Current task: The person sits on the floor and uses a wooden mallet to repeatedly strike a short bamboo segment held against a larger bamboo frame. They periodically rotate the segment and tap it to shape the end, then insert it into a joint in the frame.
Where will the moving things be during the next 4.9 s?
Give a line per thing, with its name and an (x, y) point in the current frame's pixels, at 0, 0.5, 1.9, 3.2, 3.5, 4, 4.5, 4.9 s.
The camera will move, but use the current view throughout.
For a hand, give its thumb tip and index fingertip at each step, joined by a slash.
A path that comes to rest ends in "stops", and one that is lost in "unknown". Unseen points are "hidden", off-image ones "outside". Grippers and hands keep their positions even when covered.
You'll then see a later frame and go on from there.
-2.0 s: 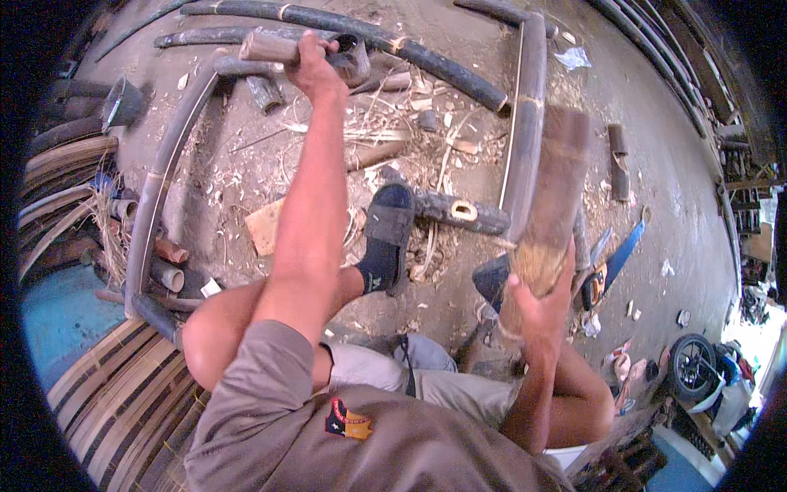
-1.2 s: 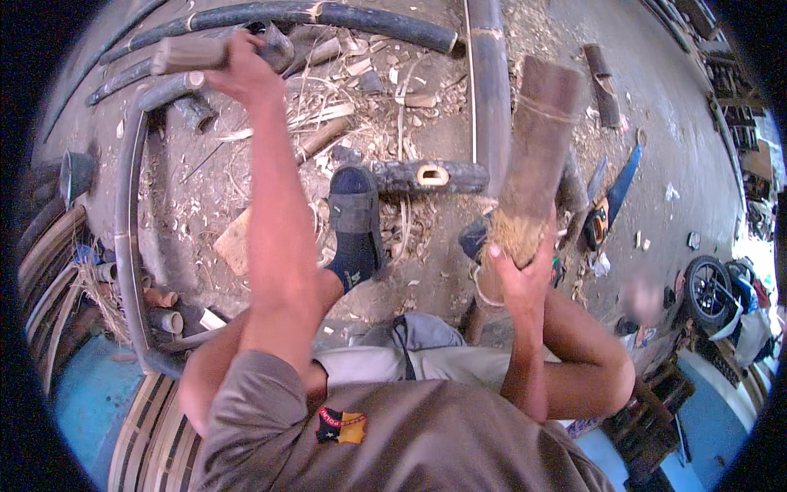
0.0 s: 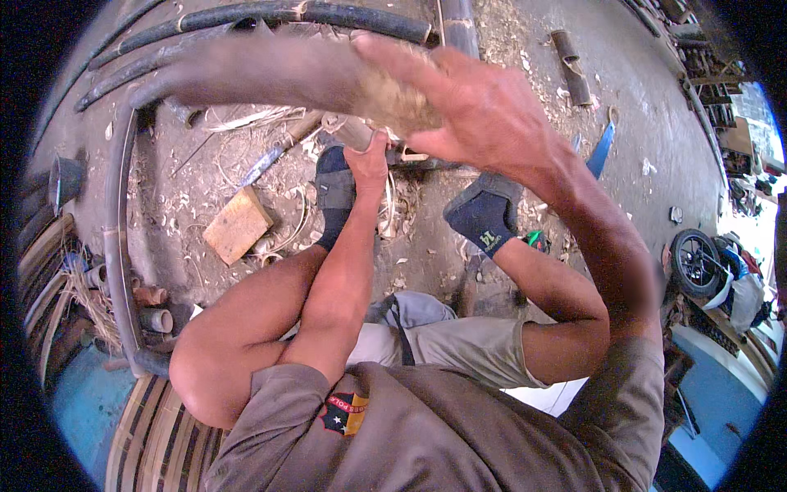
thick bamboo mallet with frayed middle: (332, 80) (227, 89) (591, 212) (513, 202) (515, 206) (519, 204) (507, 184) (508, 178)
chisel with pale wooden handle: (357, 135) hidden (480, 151) (462, 156) (462, 156) (256, 60) (196, 25) (218, 43)
left hand: (383, 134)/(374, 125) (370, 136)/(365, 131) (484, 163)/(477, 148) (468, 169)/(462, 155) (470, 163)/(466, 147) (279, 44)/(264, 50) (210, 8)/(195, 27) (242, 18)/(236, 29)
right hand: (417, 138)/(368, 53) (318, 127)/(253, 51) (559, 267)/(582, 245) (502, 228)/(518, 210) (497, 232)/(524, 208) (504, 230)/(530, 208) (488, 222)/(519, 196) (478, 228)/(525, 191)

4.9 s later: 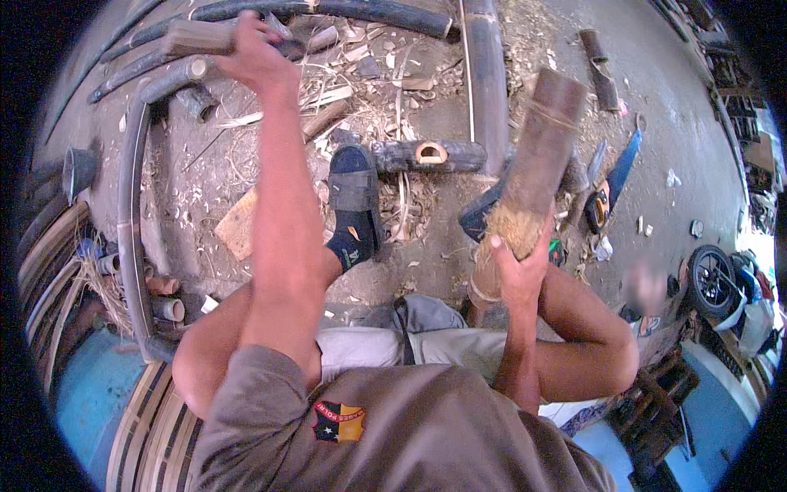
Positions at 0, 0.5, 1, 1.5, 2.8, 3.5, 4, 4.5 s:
thick bamboo mallet with frayed middle: (529, 191) (486, 219) (477, 177) (485, 133) (218, 141) (242, 132) (620, 182) (592, 245)
chisel with pale wooden handle: (224, 41) (355, 133) (367, 135) (371, 135) (361, 154) (365, 156) (461, 175) (502, 160)
left hand: (247, 14)/(243, 25) (382, 127)/(384, 137) (394, 133)/(391, 141) (399, 134)/(399, 141) (388, 143)/(391, 147) (392, 146)/(393, 147) (484, 177)/(468, 160) (508, 175)/(497, 145)
right hand: (493, 241)/(545, 205) (465, 266)/(514, 214) (461, 250)/(513, 187) (465, 209)/(529, 111) (290, 179)/(193, 80) (329, 181)/(268, 93) (588, 239)/(641, 144) (567, 280)/(596, 256)

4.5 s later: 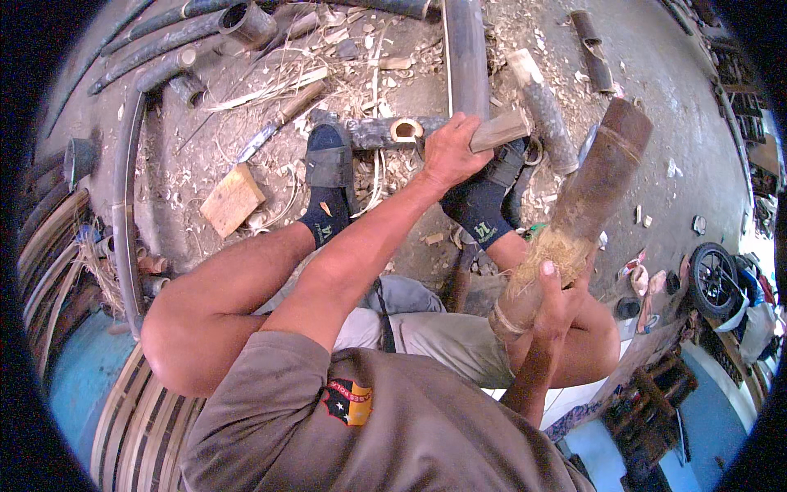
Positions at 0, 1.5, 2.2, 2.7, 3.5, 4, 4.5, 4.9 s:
thick bamboo mallet with frayed middle: (575, 224) (502, 165) (403, 51) (352, 54) (332, 120) (340, 118) (347, 111) (348, 112)
chisel with pale wooden handle: (482, 137) (322, 101) (314, 128) (330, 136) (332, 149) (335, 149) (336, 141) (337, 143)
left hand: (489, 153)/(477, 122) (357, 84)/(354, 90) (359, 106)/(361, 112) (373, 115)/(368, 119) (371, 120)/(358, 113) (368, 123)/(357, 115) (377, 121)/(360, 114) (372, 122)/(354, 114)
right hand: (545, 260)/(582, 238) (491, 193)/(528, 155) (438, 126)/(439, 26) (420, 135)/(386, 18) (405, 140)/(309, 104) (407, 134)/(315, 107) (390, 127)/(298, 99) (393, 129)/(304, 105)

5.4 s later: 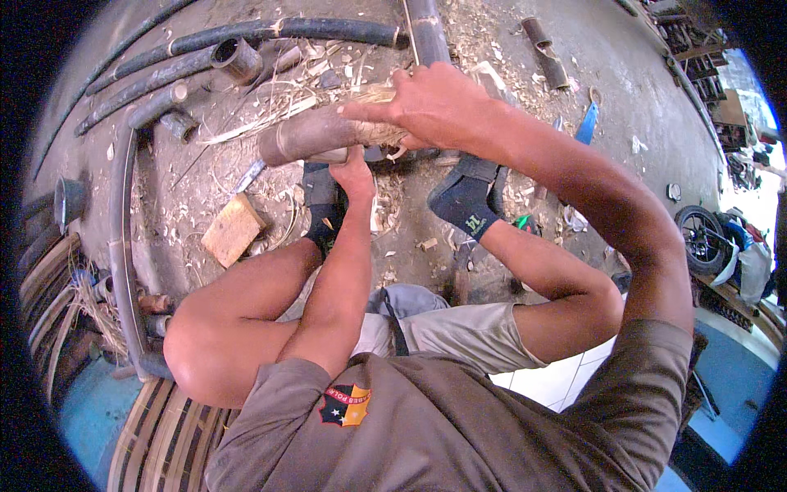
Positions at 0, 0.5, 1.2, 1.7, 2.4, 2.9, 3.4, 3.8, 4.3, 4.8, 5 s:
thick bamboo mallet with frayed middle: (350, 124) (553, 139) (504, 188) (666, 208) hidden hidden (587, 334) stops
chisel with pale wooden handle: (334, 155) (474, 148) (447, 141) (301, 111) (288, 120) stops
black slide sandal: hidden hidden hidden hidden (468, 165) (468, 165) (429, 152) (527, 149) (515, 262) (496, 248) (496, 232)
black slide sandal: hidden hidden hidden hidden (325, 184) (325, 184) (325, 184) (325, 184) (325, 188) (368, 167) (395, 155)
left hand: (362, 140)/(351, 137) (472, 162)/(465, 144) (445, 150)/(436, 137) (303, 125)/(295, 103) (254, 56)/(250, 46) (182, 68)/(182, 51) (283, 149)/(282, 137) (288, 156)/(283, 139) (315, 145)/(311, 123) (346, 121)/(344, 115) (336, 112)/(333, 106)
right hand: (408, 136)/(339, 106) (531, 187)/(578, 146) (499, 211)/(526, 193) (643, 238)/(674, 216) (501, 289)/(535, 283) (497, 232)/(524, 219) (451, 149)/(462, 138) (565, 154)/(560, 155) (537, 260)/(542, 253) (509, 255)/(517, 246) (512, 243)/(522, 231)

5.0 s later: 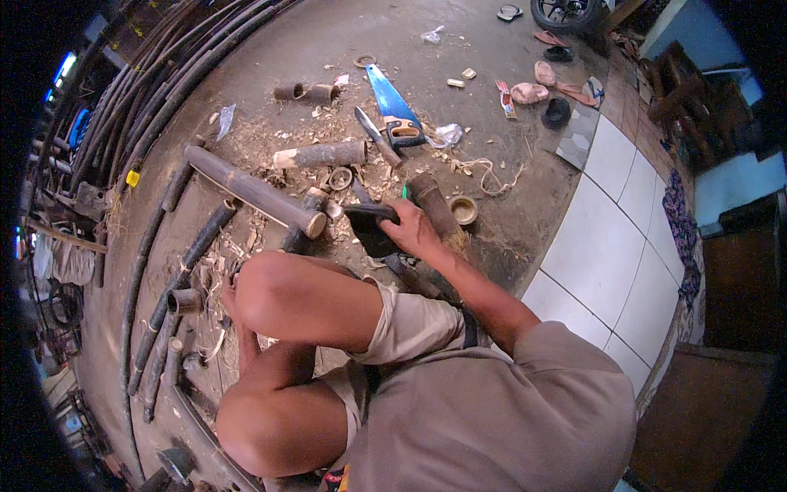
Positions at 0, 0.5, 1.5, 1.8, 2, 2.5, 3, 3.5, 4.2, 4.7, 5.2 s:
short notched bamboo segment: (306, 93) (306, 93) (306, 93) (306, 93) (306, 93) (313, 96) (269, 178) (281, 247) (339, 273) (308, 269) (278, 254)
black slide sandal: (373, 229) (319, 233) hidden hidden hidden hidden hidden hidden hidden hidden hidden
black slide sandal: (253, 270) (221, 207) hidden hidden hidden hidden hidden hidden hidden hidden hidden
left hand: (243, 275)/(242, 273) (169, 207)/(167, 195) (270, 256)/(263, 260) (285, 264)/(280, 272) (285, 267)/(281, 272) (282, 273)/(279, 275) (285, 243)/(252, 238) (289, 242)/(280, 237) (294, 286)/(273, 272) (283, 285)/(261, 268) (282, 291)/(260, 271)
right hand: (385, 222)/(389, 205) (325, 223)/(319, 202) (502, 206)/(510, 200) (401, 132)/(409, 125) (360, 106)/(358, 92) (334, 111)/(351, 100) (293, 162)/(288, 181) (322, 276)/(313, 227) (376, 302)/(385, 268) (333, 298)/(334, 255) (317, 289)/(315, 261)

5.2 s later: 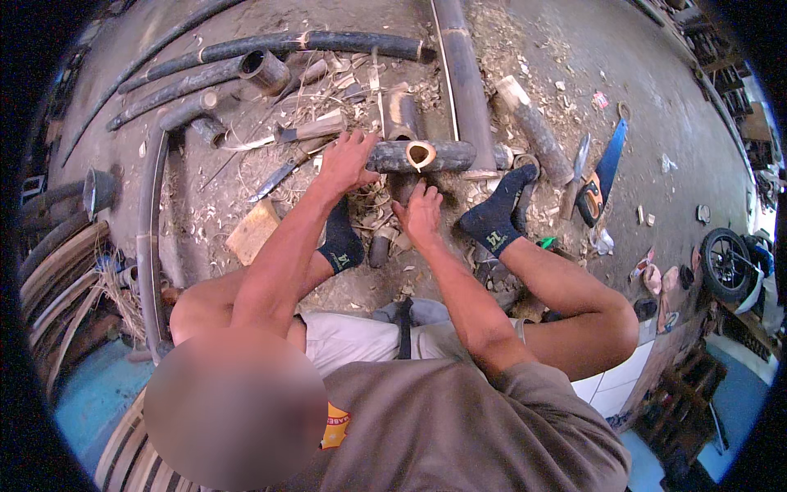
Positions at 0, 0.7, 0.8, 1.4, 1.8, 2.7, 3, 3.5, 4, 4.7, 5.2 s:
bamboo frame with holed crosspiece: (457, 59) (450, 70) (455, 69) (449, 60) (454, 57) (453, 70) (453, 72) (441, 64) (443, 54) (445, 36) (452, 61)
short notched bamboo segment: (402, 141) (401, 173) stops
gouge with dark curved blade: hidden hidden hidden hidden hidden hidden hidden hidden (596, 133) (290, 74) (457, 188)
left hand: (371, 178)/(373, 138) (354, 193)/(357, 155) (357, 193)/(361, 154) (367, 195)/(365, 162) (384, 193)/(377, 157) (370, 188)/(363, 149) (364, 186)/(361, 147) (368, 193)/(354, 157) (419, 195)/(393, 161) (416, 203)/(400, 166) (409, 198)/(395, 158)
right hand: (396, 205)/(422, 183) (416, 181)/(432, 174) (434, 152)/(450, 137) (440, 162)/(450, 140) (443, 161)/(451, 139) (511, 146)/(519, 132) (585, 212)/(590, 205) (511, 316)/(520, 310) (594, 164)/(595, 147) (257, 66)/(263, 70) (440, 175)/(443, 162)

